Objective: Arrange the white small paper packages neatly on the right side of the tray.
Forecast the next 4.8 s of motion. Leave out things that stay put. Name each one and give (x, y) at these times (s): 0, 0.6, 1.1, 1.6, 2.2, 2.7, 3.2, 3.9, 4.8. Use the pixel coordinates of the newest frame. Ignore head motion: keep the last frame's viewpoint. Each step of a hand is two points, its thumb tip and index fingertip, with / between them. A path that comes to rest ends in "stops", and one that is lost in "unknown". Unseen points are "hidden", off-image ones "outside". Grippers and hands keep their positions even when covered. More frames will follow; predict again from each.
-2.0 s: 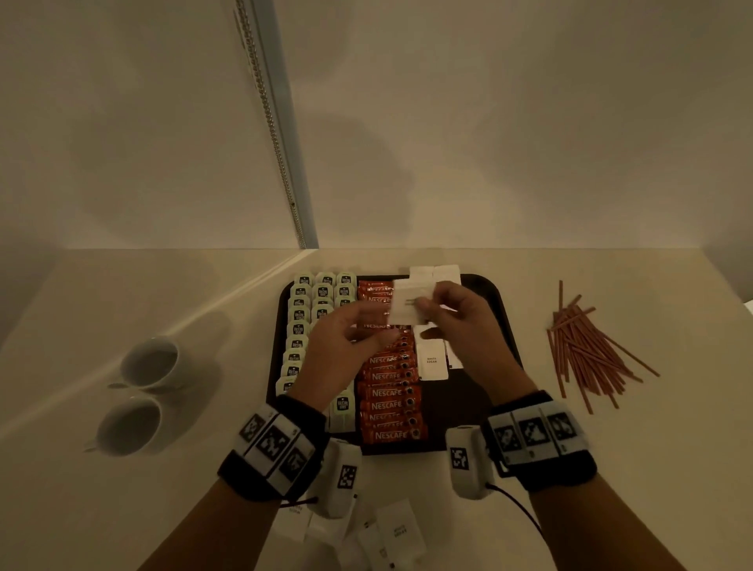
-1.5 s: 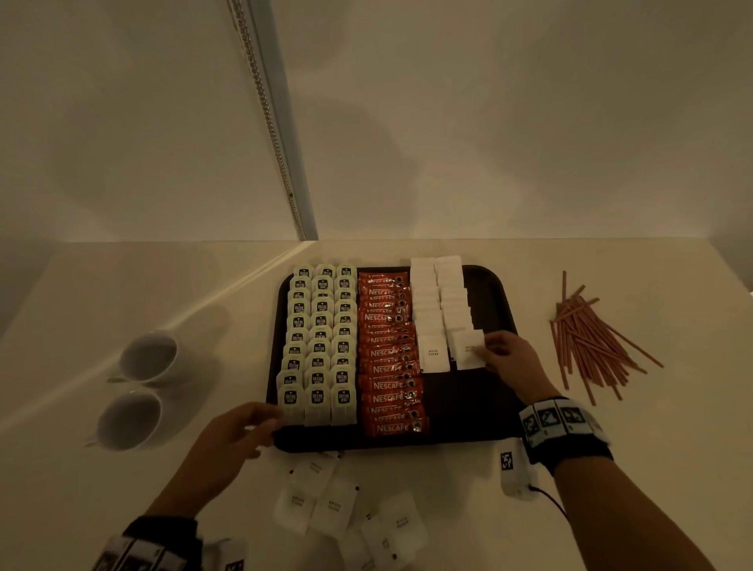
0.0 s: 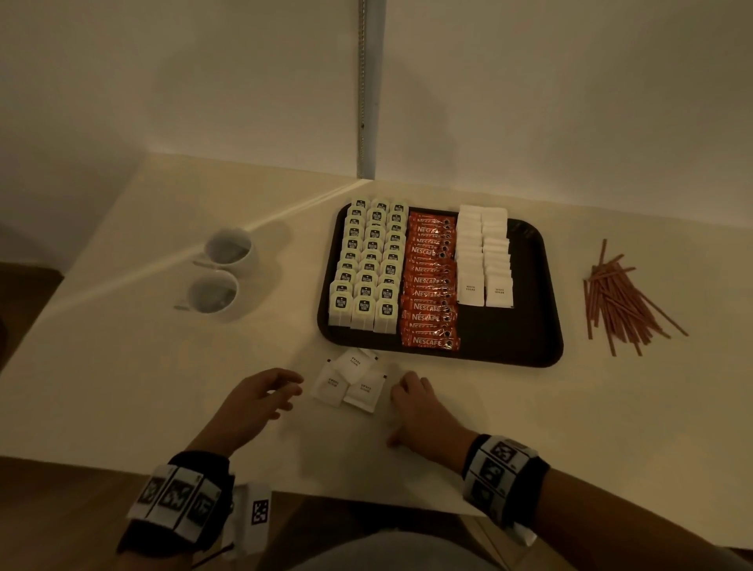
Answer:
white sugar packet: hidden hidden (414, 275) (444, 224) (459, 224) (474, 294) (471, 294) (485, 269) (485, 269)
white sugar packet: hidden hidden hidden hidden hidden hidden hidden (442, 228) (508, 268)
small stack of white sugar packets: hidden (362, 344) (379, 283) (403, 245) (408, 240) (389, 244) (390, 245) (399, 226) (393, 234)
left hand: (295, 386)/(304, 382) (380, 309)/(392, 307) (401, 263)/(404, 256) (433, 246)/(430, 229) (430, 245)/(425, 229) (389, 239)/(401, 226) (388, 237)/(401, 225) (429, 235)/(426, 225) (385, 223)/(402, 218)
right hand: (385, 440)/(390, 394) (347, 361)/(351, 321) (418, 254)/(415, 246) (450, 227)/(452, 218) (464, 238)/(464, 232) (482, 299)/(488, 294) (481, 298)/(489, 297) (437, 233)/(434, 200) (519, 272)/(516, 268)

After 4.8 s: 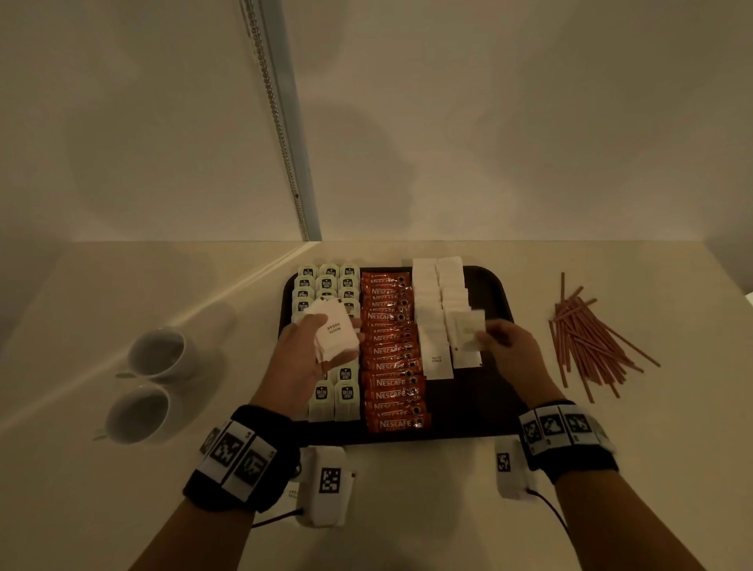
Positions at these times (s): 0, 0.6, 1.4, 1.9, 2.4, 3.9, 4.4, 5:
white sugar packet: (468, 330) (466, 360) hidden hidden hidden hidden hidden hidden
white sugar packet: hidden hidden (388, 309) (378, 305) (452, 354) (439, 372) stops
white sugar packet: hidden hidden hidden hidden hidden (381, 309) (477, 338) (469, 368)
small stack of white sugar packets: (333, 330) (333, 331) (331, 318) (343, 325) (325, 329) (340, 321) (302, 355) (301, 353)
left hand: (324, 314)/(344, 304) (324, 321)/(340, 307) (369, 324)/(364, 309) (389, 327)/(377, 310) (326, 322)/(339, 307) (380, 326)/(375, 305) (296, 331)/(315, 330) (289, 339)/(310, 332)
right hand: (480, 333)/(477, 328) (476, 361)/(488, 355) (385, 308)/(391, 283) (393, 309)/(390, 299) (461, 355)/(461, 346) (391, 319)/(397, 298) (490, 344)/(486, 335) (480, 371)/(490, 364)

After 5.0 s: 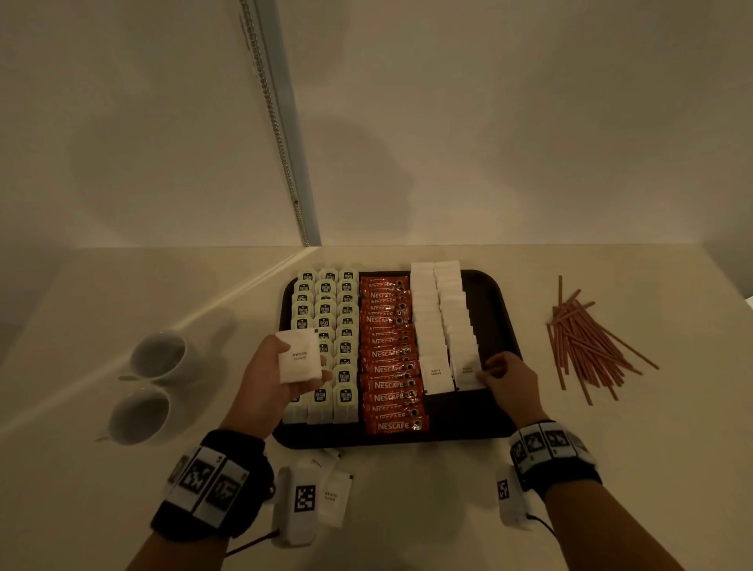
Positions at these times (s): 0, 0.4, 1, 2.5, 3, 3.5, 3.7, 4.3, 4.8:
small stack of white sugar packets: (299, 356) (352, 317) (370, 324) (436, 387) stops
white sugar packet: hidden hidden hidden (311, 470) (312, 476) (342, 468) (330, 426) (366, 376) (411, 342)
white sugar packet: (333, 498) (333, 498) (333, 498) (333, 498) (303, 513) (297, 519) (295, 518) (308, 466) (362, 350)
white sugar packet: hidden hidden hidden (287, 506) (282, 512) (287, 521) (288, 522) (302, 465) (354, 351)
left hand: (287, 341)/(308, 335) (336, 310)/(343, 311) (368, 339)/(372, 320) (280, 505)/(291, 463) (292, 528)/(301, 486) (303, 547)/(305, 487) (295, 548)/(302, 487) (311, 455)/(310, 436) (397, 354)/(395, 336)
right hand: (478, 373)/(488, 366) (391, 337)/(391, 333) (369, 310)/(366, 284) (357, 440)/(364, 428) (319, 520)/(328, 463) (335, 488)/(338, 462) (339, 433)/(332, 402) (375, 380)/(373, 347) (415, 359)/(412, 328)

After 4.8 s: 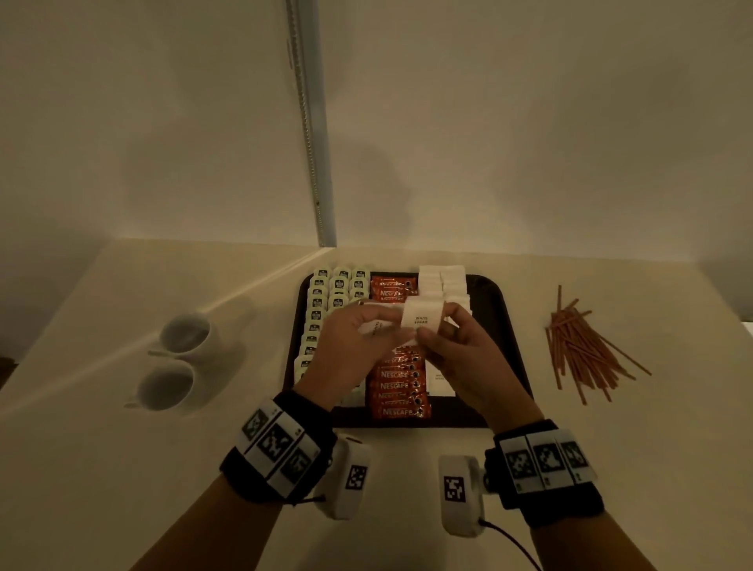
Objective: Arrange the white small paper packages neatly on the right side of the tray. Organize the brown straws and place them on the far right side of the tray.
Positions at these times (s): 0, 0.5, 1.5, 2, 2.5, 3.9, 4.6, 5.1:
white sugar packet: (421, 318) (459, 311) (468, 379) hidden hidden hidden hidden hidden
white sugar packet: (379, 321) (389, 319) (370, 317) (390, 309) (397, 297) (443, 387) stops
white sugar packet: (372, 323) (378, 316) (357, 303) (368, 328) (387, 332) (379, 300) (480, 360) (476, 385)
left hand: (408, 329)/(407, 313) (377, 316)/(393, 290) (354, 314)/(354, 293) (385, 319)/(389, 309) (379, 319)/(387, 304) (375, 313)/(375, 299) (294, 421)/(308, 411) (230, 489)/(240, 480)
right hand: (424, 333)/(422, 309) (469, 316)/(461, 309) (443, 338)/(451, 338) (402, 287)/(400, 283) (410, 298)/(406, 297) (391, 302)/(389, 296) (489, 360)/(494, 358) (482, 387)/(493, 380)

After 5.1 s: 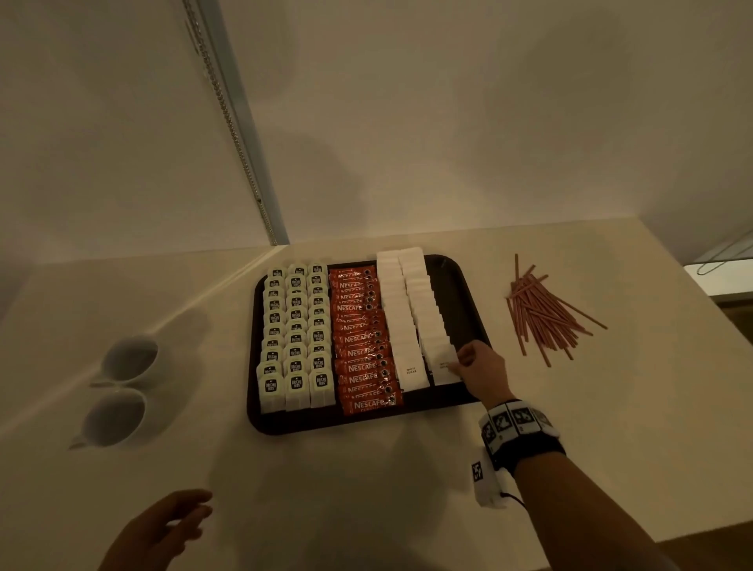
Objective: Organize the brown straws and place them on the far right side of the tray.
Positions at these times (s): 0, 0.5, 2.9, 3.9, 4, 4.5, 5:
large bundle of brown straws: (544, 314) (544, 314) hidden (335, 206) (331, 203) (295, 238) (332, 261)

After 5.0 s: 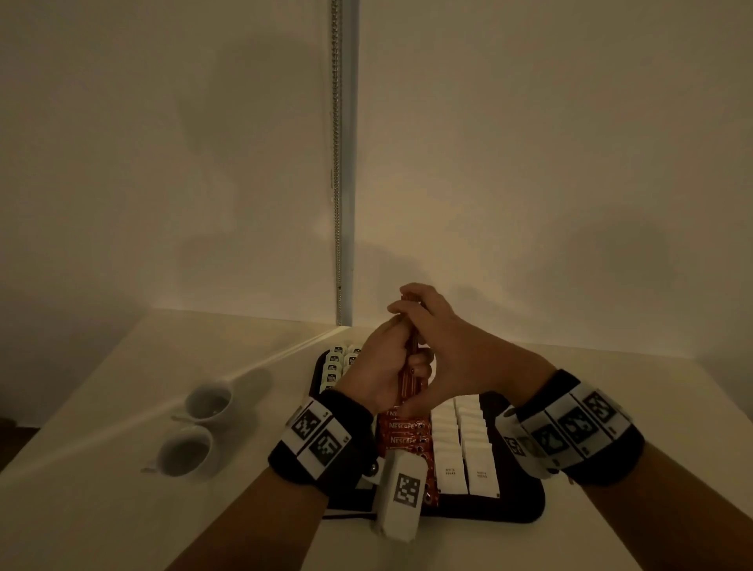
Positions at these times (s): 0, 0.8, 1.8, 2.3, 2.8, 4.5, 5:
large bundle of brown straws: (411, 351) (429, 343) (508, 380) (496, 395) hidden (494, 408) (494, 408)
left hand: (419, 310)/(432, 322) (437, 322)/(440, 333) (315, 416)/(328, 431) unknown
right hand: (402, 414)/(386, 303) (414, 371)/(414, 283) (498, 374)/(495, 379) (491, 395)/(500, 394) unknown

